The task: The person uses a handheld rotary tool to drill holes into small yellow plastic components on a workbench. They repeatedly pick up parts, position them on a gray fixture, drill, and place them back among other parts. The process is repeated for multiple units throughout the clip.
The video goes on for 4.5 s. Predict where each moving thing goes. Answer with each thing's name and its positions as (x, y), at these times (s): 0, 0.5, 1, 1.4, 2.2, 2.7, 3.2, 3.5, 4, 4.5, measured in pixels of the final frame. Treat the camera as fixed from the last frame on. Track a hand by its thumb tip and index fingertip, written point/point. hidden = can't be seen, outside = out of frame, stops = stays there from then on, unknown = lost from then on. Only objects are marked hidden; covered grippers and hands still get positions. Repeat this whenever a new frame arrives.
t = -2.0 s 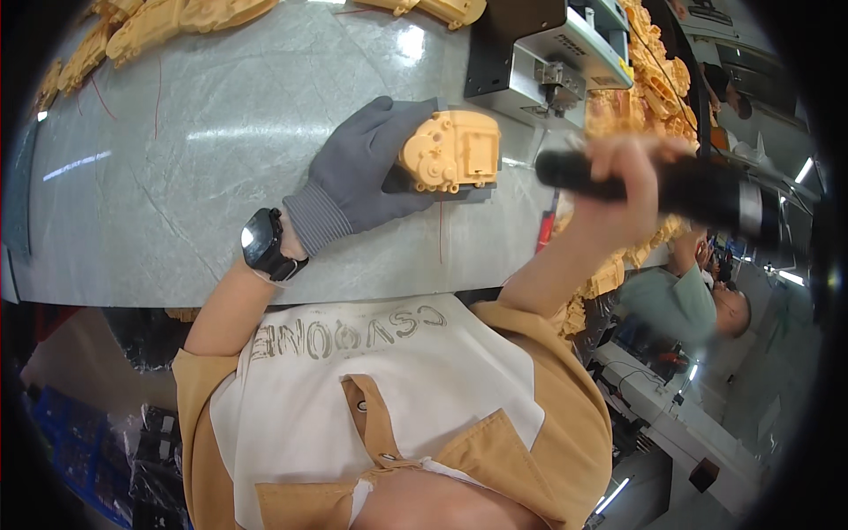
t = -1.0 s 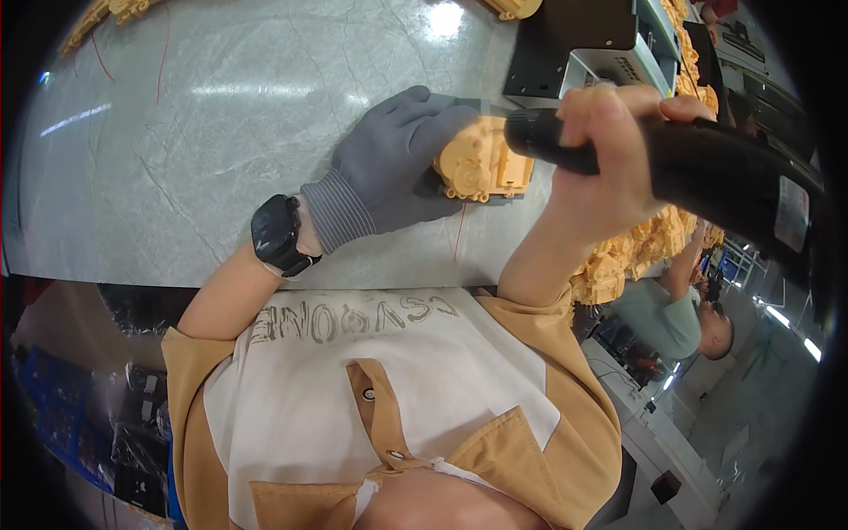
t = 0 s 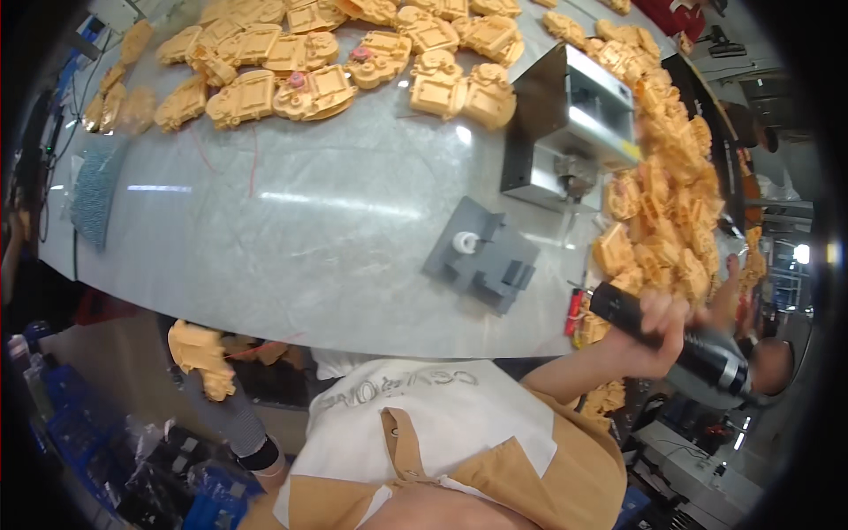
black electric rotary tool: (669, 338) (639, 326) (629, 341) (625, 342) (678, 205) (650, 283) (612, 281) (597, 282) (686, 199) (594, 321)
yellow plastic housing: (437, 86) (437, 86) (444, 207) (500, 256) (472, 260) (486, 249) stops
gray fixture plate: (482, 254) (482, 254) (482, 254) (482, 254) (503, 268) (513, 264) (493, 276) (488, 279) (501, 274) (498, 277)
left hand: (214, 370)/(218, 348) (403, 96)/(435, 58) (442, 229)/(450, 170) (477, 283)/(517, 214) (486, 290)/(491, 227) (471, 282)/(492, 220) (465, 288)/(489, 228) stops
right hand: (679, 325)/(702, 300) (642, 319)/(666, 292) (627, 331)/(647, 305) (623, 330)/(642, 306) (678, 172)/(698, 170) (619, 248)/(665, 209) (575, 255)/(625, 230) (559, 252)/(613, 232) (665, 159)/(702, 152) (570, 305)/(645, 260)

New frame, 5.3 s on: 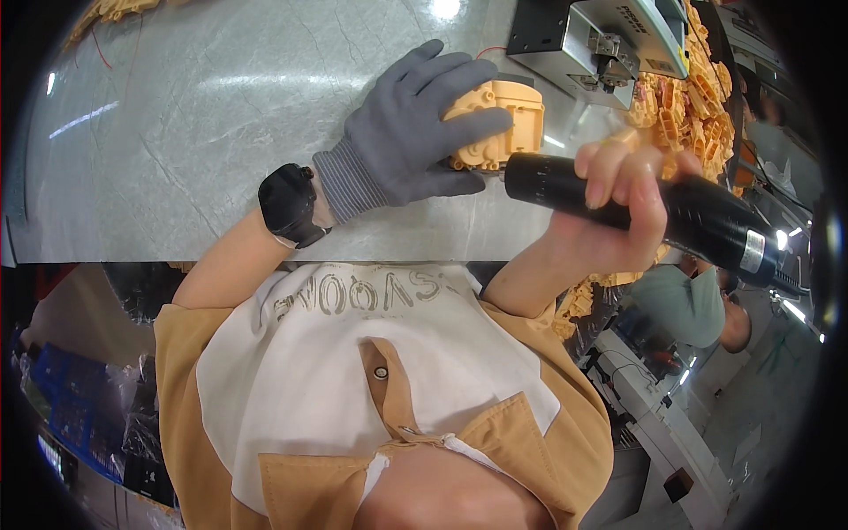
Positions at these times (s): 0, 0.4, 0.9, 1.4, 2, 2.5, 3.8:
black electric rotary tool: (645, 205) (647, 213) (651, 223) (632, 242) (733, 130) (707, 196) (706, 253)
left hand: (476, 180)/(516, 118) (475, 177)/(509, 119) (471, 173)/(506, 118) (468, 168)/(502, 112) (466, 165)/(506, 101) (464, 164)/(494, 78) (500, 140)/(485, 55)
right hand: (651, 189)/(698, 144) (649, 195)/(704, 152) (643, 200)/(694, 168) (562, 199)/(653, 162) (715, 76)/(746, 93) (684, 134)/(736, 109) (726, 230)/(757, 207)

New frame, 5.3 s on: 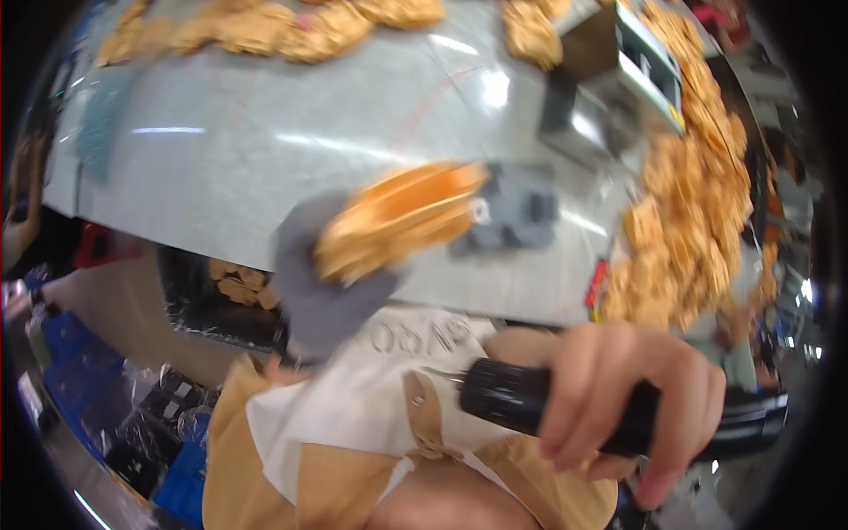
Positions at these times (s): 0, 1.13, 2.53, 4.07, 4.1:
black electric rotary tool: (623, 413) (629, 438) (630, 413) (688, 253) (686, 255)
yellow plastic housing: (325, 33) (473, 174) (540, 198) (514, 186) (511, 189)
gray fixture plate: (504, 208) (504, 208) (544, 215) (522, 224) (521, 227)
left hand: (365, 256)/(317, 209) (459, 167)/(435, 107) (550, 225)/(561, 158) (470, 223)/(499, 147) (471, 222)/(500, 147)
right hand: (600, 487)/(656, 462) (687, 483)/(684, 486) (689, 462)/(671, 466) (673, 180)/(709, 154) (677, 182)/(713, 156)

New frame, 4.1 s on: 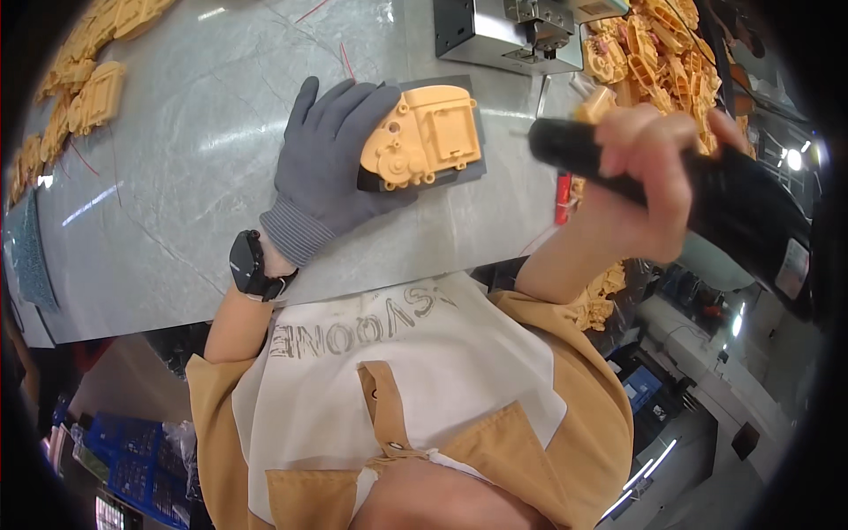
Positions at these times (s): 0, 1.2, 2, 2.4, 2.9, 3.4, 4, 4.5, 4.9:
black electric rotary tool: (678, 185) (631, 181) (596, 197) (596, 201) (692, 95) (682, 28) (582, 251) (522, 200) (507, 217)
gray fixture plate: (456, 170) (443, 176) (439, 179) (445, 175) (458, 168) stops
left hand: (394, 185)/(392, 91) (399, 181)/(397, 89) (407, 180)/(406, 87) (408, 185)/(407, 91) (408, 179)/(408, 84) (404, 176)/(405, 87) (408, 173)/(408, 79) (412, 172)/(409, 85) (406, 176)/(410, 86)
right hand: (649, 85)/(693, 46) (578, 148)/(645, 87) (566, 179)/(621, 103) (580, 185)/(659, 115) (672, 60)/(710, 35) outside (549, 231)/(662, 143) (500, 200)/(506, 114) (477, 236)/(549, 116)

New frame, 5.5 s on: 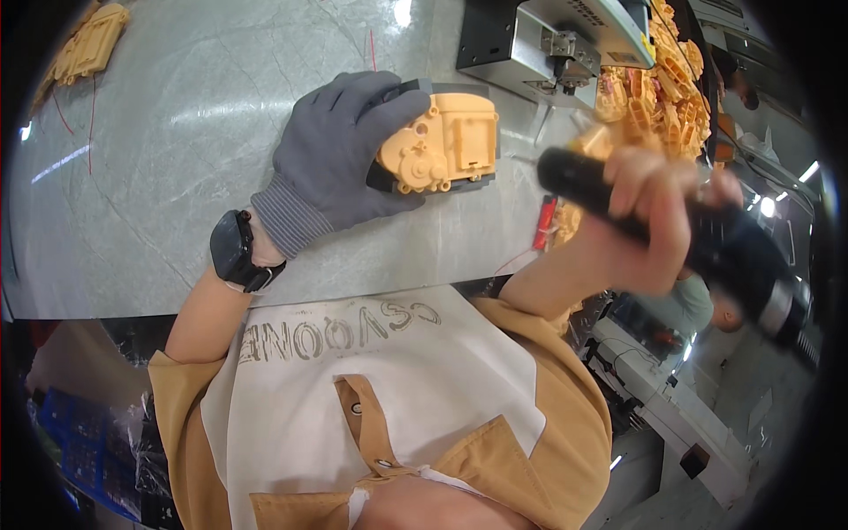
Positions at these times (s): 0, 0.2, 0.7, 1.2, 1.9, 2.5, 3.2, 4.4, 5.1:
black electric rotary tool: (678, 225) (645, 224) (628, 123) (603, 114) (645, 294) (588, 226) (601, 263) (714, 208) (665, 289)
yellow plastic housing: (440, 142) (438, 141) (440, 146) (431, 152) (459, 138) (196, 334) hidden hidden hidden
yellow plastic housing: (90, 44) (90, 44) (90, 44) (90, 44) (90, 44) (90, 44) (165, 54) (544, 166) (468, 161)
gray fixture plate: (461, 183) (461, 183) (461, 183) (461, 183) (461, 183) (461, 183) (461, 183) (501, 171) (457, 184)
left hand: (395, 185)/(421, 94) (398, 184)/(425, 93) (404, 189)/(415, 85) (414, 207)/(395, 83) (449, 141)/(427, 60) (185, 334)/(175, 334) (185, 83)/(172, 3) (463, 189)/(509, 116) (422, 193)/(448, 101)
right hand: (671, 190)/(734, 155) (653, 228)/(742, 178) (598, 79)/(658, 16) (592, 123)/(659, 57) (676, 282)/(709, 252) (588, 232)/(614, 175) (599, 258)/(619, 216) (715, 185)/(735, 166) (646, 276)/(718, 238)

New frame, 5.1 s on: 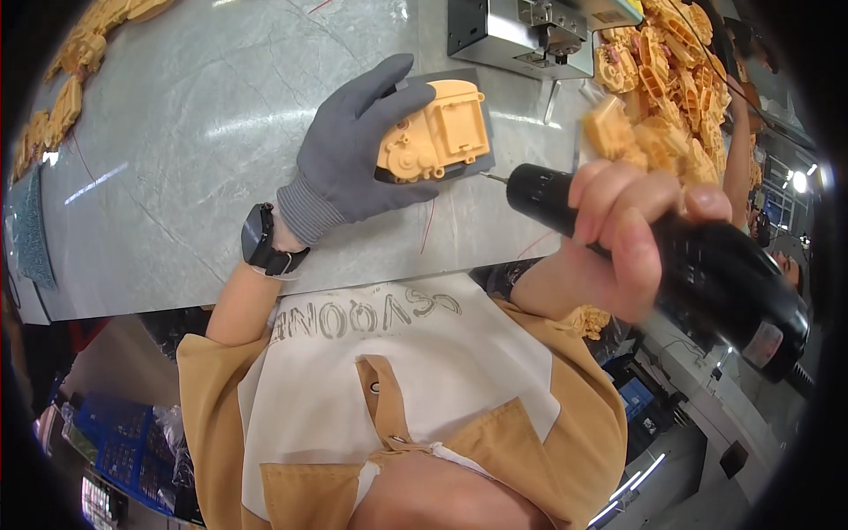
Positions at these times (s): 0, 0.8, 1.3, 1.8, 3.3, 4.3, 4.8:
black electric rotary tool: (665, 245) (627, 190) (701, 59) (587, 236) (727, 132) (606, 93) (567, 28)
left hand: (428, 179)/(434, 86) (428, 181)/(431, 89) (426, 188)/(430, 94) (420, 181)/(429, 88) (422, 185)/(426, 88) (419, 181)/(410, 74) (421, 184)/(413, 75)
right hand: (642, 233)/(718, 178) (543, 145)/(630, 118) (660, 7)/(698, 8) (545, 236)/(630, 148) (779, 163)/(758, 81) (613, 148)/outside (516, 21)/outside

